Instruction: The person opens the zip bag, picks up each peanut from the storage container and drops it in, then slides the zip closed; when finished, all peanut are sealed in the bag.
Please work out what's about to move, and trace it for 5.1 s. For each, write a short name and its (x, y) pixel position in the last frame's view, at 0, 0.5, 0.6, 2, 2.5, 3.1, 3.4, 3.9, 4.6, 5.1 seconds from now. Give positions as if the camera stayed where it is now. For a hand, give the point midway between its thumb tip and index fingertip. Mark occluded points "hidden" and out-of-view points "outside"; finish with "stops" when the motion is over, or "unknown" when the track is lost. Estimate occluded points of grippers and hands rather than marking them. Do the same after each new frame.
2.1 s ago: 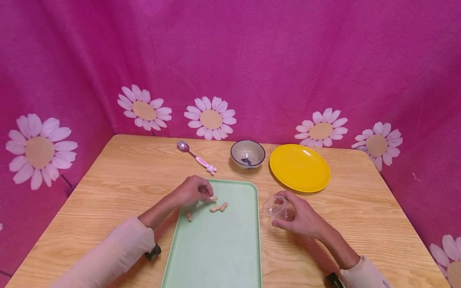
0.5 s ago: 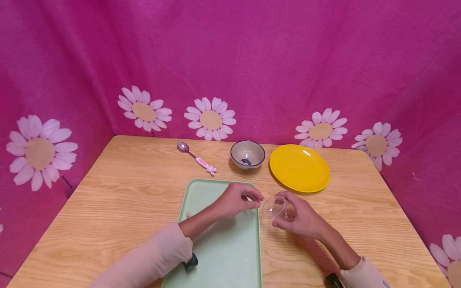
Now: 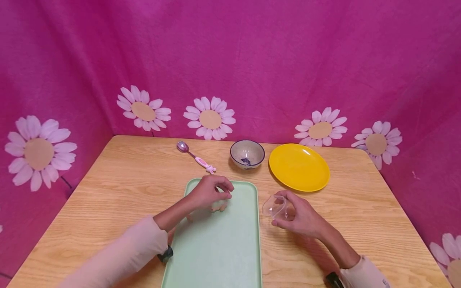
peanut in shell: (215, 209) (215, 209) (215, 209) (236, 198) (262, 202) hidden hidden hidden hidden hidden
peanut in shell: (223, 207) (223, 207) (223, 207) (223, 207) (223, 207) (223, 207) (223, 207) (223, 207) (226, 205) (236, 200)
left hand: (235, 191) (219, 201) (219, 204) (239, 197) (263, 199) (264, 198) (243, 191) (229, 198) (229, 203) (239, 198)

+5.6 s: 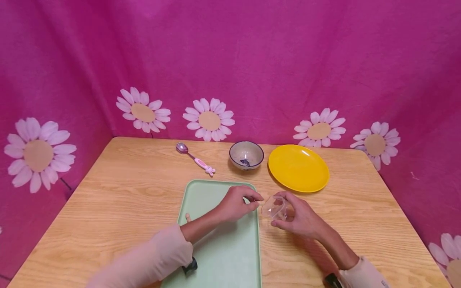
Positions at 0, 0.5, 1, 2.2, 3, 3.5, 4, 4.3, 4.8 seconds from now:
peanut in shell: (188, 218) (188, 218) hidden (188, 219) (212, 209) (245, 205) (271, 205) hidden hidden
left hand: (263, 199) (273, 201) (244, 195) (195, 216) (218, 208) (248, 203) (269, 203) (269, 204) (272, 215)

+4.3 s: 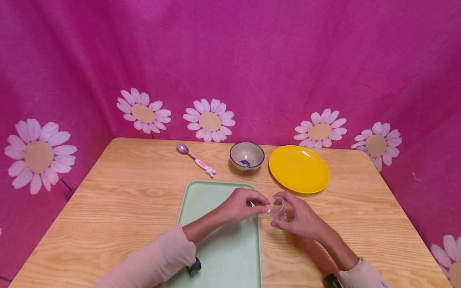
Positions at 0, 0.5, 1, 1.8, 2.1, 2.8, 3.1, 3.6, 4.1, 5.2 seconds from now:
left hand: (270, 205) (273, 216) (273, 209) (276, 190) (275, 191) (273, 189) (276, 190) (279, 193) (282, 194) (277, 198)
right hand: (273, 206) (274, 205) (285, 187) (299, 196) (300, 195) (299, 192) (296, 192) (292, 194) (289, 195) (295, 198)

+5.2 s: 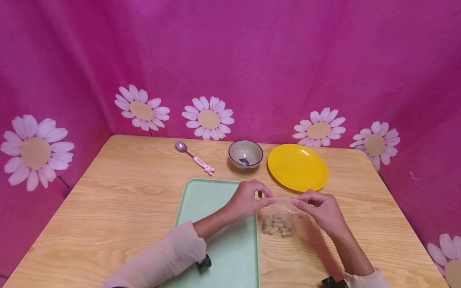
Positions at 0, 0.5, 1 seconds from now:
clear zip bag: (278, 217) (279, 217) (297, 233)
left hand: (276, 196) (273, 197) (279, 208)
right hand: (294, 197) (305, 199) (317, 207)

